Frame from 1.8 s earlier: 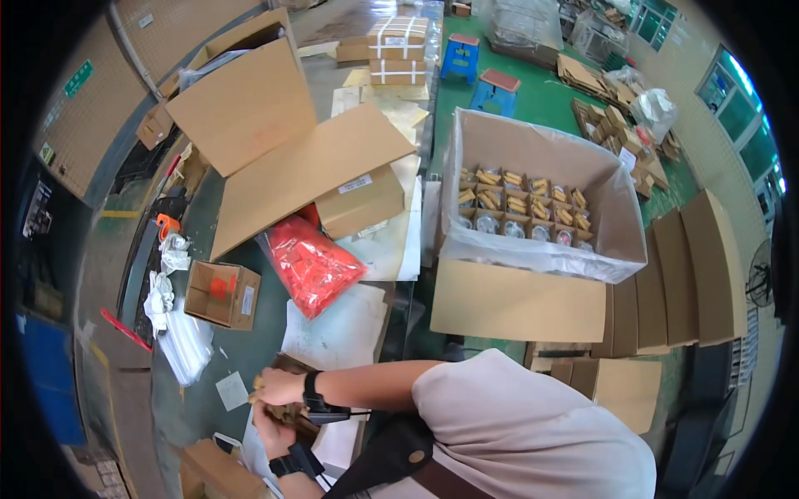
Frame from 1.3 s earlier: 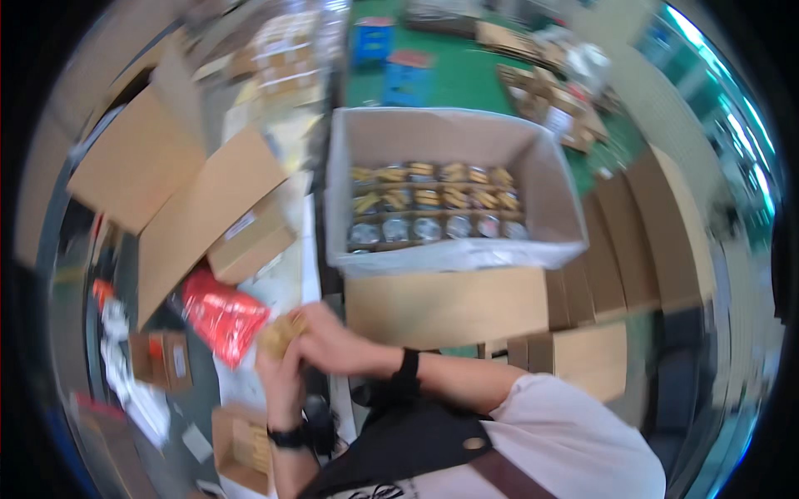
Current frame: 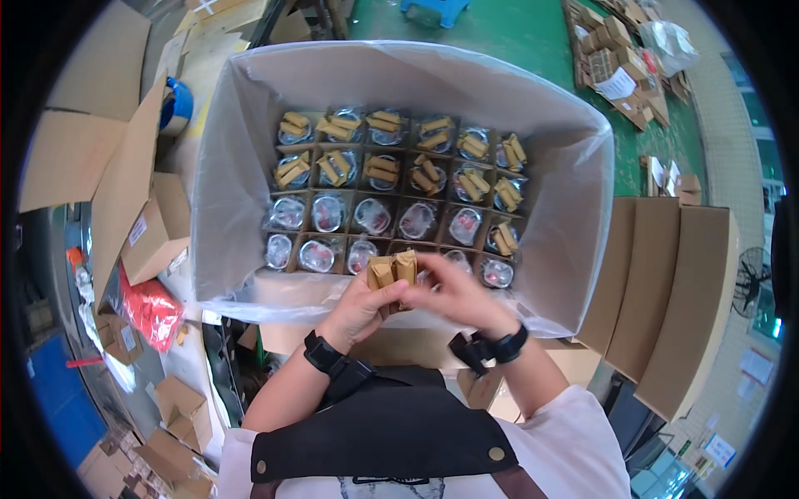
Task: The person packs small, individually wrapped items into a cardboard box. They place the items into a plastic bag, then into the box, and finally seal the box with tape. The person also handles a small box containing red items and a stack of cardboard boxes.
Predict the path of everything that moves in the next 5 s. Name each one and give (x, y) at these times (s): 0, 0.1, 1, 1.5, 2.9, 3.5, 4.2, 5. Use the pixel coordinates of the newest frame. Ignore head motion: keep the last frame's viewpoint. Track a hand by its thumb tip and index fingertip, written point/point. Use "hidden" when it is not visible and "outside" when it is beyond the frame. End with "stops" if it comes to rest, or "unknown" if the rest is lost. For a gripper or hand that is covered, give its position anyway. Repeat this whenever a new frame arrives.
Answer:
bunch of brown paper-wrapped items: (391, 271) (401, 275) (387, 271) (409, 231) hidden hidden hidden hidden
bunch of brown paper-wrapped items: hidden hidden hidden hidden (210, 406) (212, 379) (155, 408) (221, 308)
left hand: (402, 285)/(408, 261) (408, 284)/(414, 266) (411, 278)/(400, 248) (182, 343)/(175, 334) (202, 411)/(211, 419) (200, 382)/(205, 386) (152, 417)/(142, 407) (213, 312)/(213, 264)
right hand: (406, 294)/(408, 267) (405, 298)/(413, 270) (414, 250)/(419, 233) (426, 237)/(424, 220) (164, 358)/(174, 349) (213, 376)/(209, 364) (162, 412)/(144, 384) (350, 207)/(343, 192)

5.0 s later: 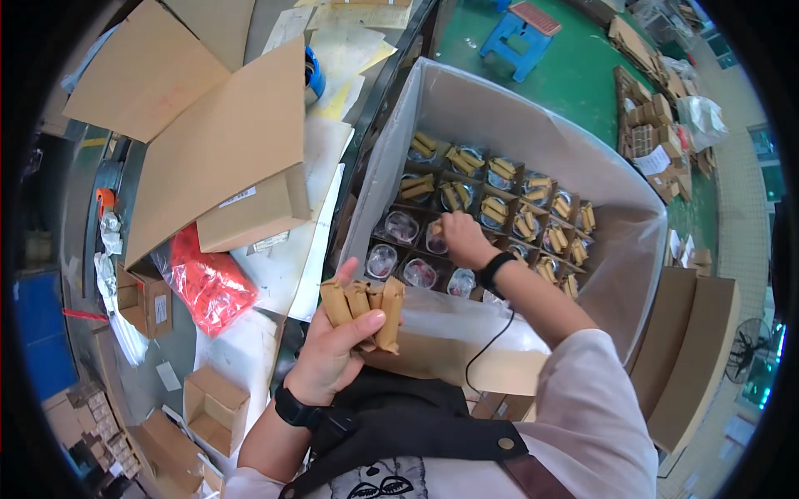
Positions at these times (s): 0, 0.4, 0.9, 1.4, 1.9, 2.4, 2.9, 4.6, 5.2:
small open cardboard box: (216, 409) (216, 409) (216, 409) (216, 409) (216, 409) (216, 409) (215, 404) (234, 476) (242, 476)
bunch of brown paper-wrapped items: (363, 312) (421, 274) (382, 305) (400, 304) (388, 323) (445, 298) (430, 269) hidden hidden
left hand: (376, 315)/(362, 265) (436, 290)/(430, 255) (406, 308)/(390, 288) (418, 318)/(408, 277) (413, 330)/(391, 296) (465, 351)/(446, 303) (253, 421)/(227, 414) outside/(228, 487) outside/(237, 490)
right hand: (452, 237)/(447, 222) (434, 269)/(412, 270) (405, 232)/(402, 212) (402, 301)/(396, 301) (378, 267)/(384, 257) (437, 313)/(446, 296) (440, 273)/(433, 263) (165, 431)/(182, 430) (205, 453)/(226, 452)

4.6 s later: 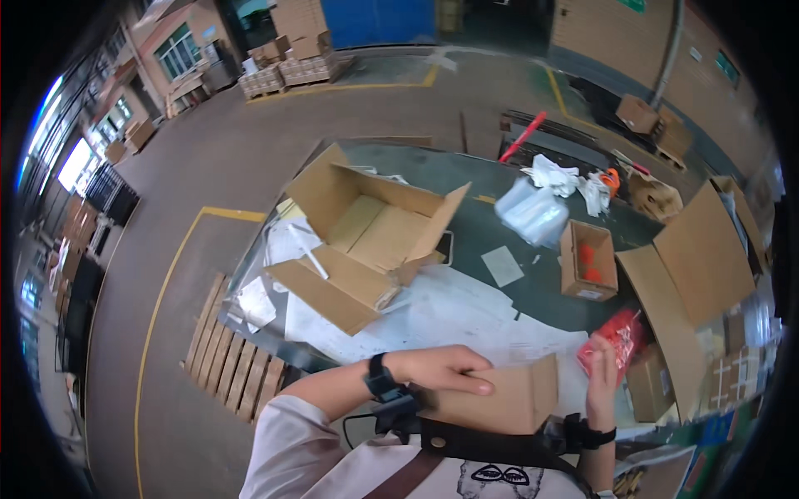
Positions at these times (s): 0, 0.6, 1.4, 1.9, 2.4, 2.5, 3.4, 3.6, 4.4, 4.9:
small open cardboard box: (493, 397) (486, 404) (521, 357) (693, 126) hidden hidden hidden hidden hidden hidden
large open cardboard carton: (368, 231) (368, 231) (368, 231) (368, 231) (368, 231) (368, 231) (347, 238) (365, 253) (623, 140) (688, 139)
left hand: (486, 395)/(486, 392) (470, 402)/(476, 400) (498, 358)/(501, 344) (462, 319)/(463, 311) (336, 306)/(318, 289) (282, 293)/(254, 285) (310, 275)/(352, 273) (314, 281)/(350, 282) (564, 106)/(582, 129) (629, 184)/(619, 175)
right hand: (595, 347)/(583, 361) (583, 400)/(574, 417) (554, 391)/(553, 375) (694, 153)/(702, 152) (630, 188)/(626, 184) (601, 202)/(595, 196) (418, 235)/(415, 233) (433, 268)/(425, 268) (665, 193)/(642, 179) (707, 175)/(699, 167)

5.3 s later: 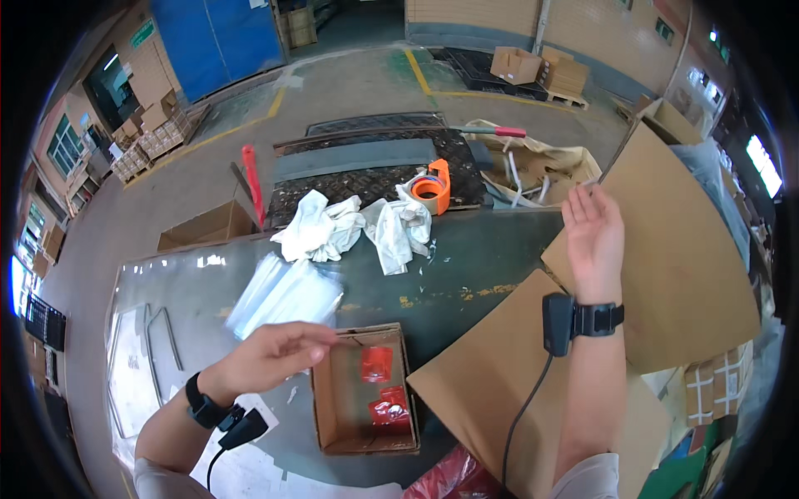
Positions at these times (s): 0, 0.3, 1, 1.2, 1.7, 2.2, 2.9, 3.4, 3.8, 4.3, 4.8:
white packing strap: (160, 343) (160, 343) (160, 343) (156, 345) (148, 313) (95, 257) hidden hidden hidden hidden hidden
white packing strap: (119, 362) (119, 362) (119, 362) (117, 327) (183, 261) (164, 218) (204, 214) stops
flat cardboard sheet: (518, 387) (518, 387) (518, 387) (518, 387) (518, 387) (518, 387) (518, 387) (619, 384) (579, 404) stops
small cardboard box with white label: outside outside outside outside outside outside outside outside outside (548, 490) (523, 496)
left hand: (320, 354)/(335, 337) (256, 489)/(264, 472) (122, 404)/(109, 400) (129, 403)/(130, 403) (140, 423)/(141, 416) (144, 441)/(146, 436) outside outside outside (535, 473)/(523, 448) (521, 445)/(517, 452)
right hand: (604, 191)/(591, 182) (538, 287)/(518, 258) (186, 458)/(188, 448) (167, 408)/(176, 397) (148, 346)/(152, 354) (98, 289)/(107, 282) outside unknown

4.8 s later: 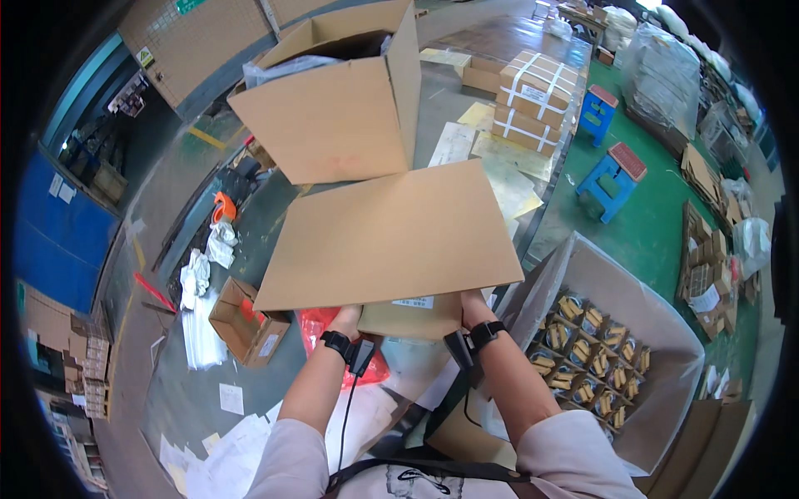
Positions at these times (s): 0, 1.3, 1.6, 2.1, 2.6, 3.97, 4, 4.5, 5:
small cardboard box with white label: (411, 314) (377, 414) (292, 485) outside outside outside outside outside outside
left hand: (362, 282)/(379, 291) (329, 382)/(343, 371) (256, 477)/(282, 464) outside outside outside outside outside outside
right hand: (457, 268)/(447, 274) (453, 391)/(439, 382) (314, 440)/(315, 445) (238, 476)/(246, 480) outside outside/(264, 498) outside/(269, 498) outside outside

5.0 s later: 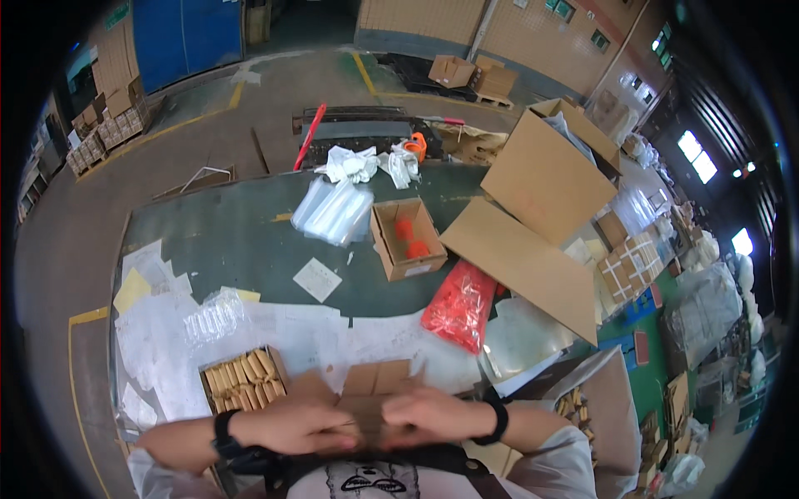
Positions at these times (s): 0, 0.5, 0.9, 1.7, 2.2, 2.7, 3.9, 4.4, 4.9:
small cardboard box with white label: (372, 399) (445, 104) (460, 81) hidden hidden hidden hidden hidden hidden
bunch of brown paper-wrapped items: hidden hidden hidden (235, 369) (235, 369) (239, 367) (230, 395) (459, 426) (564, 458)
left hand: (353, 448)/(352, 439) (233, 328)/(212, 288) (200, 368)/(191, 350) (223, 396)/(216, 392) (248, 374)/(217, 369) (241, 371)/(219, 349) (221, 390)/(236, 376) (419, 405)/(435, 395) (541, 455)/(540, 446)
right hand: (388, 450)/(406, 423) (497, 138)/(499, 133) (513, 96)/(525, 93) (271, 370)/(271, 362) (258, 370)/(260, 353) (260, 373)/(264, 346) (215, 375)/(208, 348) (441, 431)/(467, 406) (552, 468)/(561, 454)

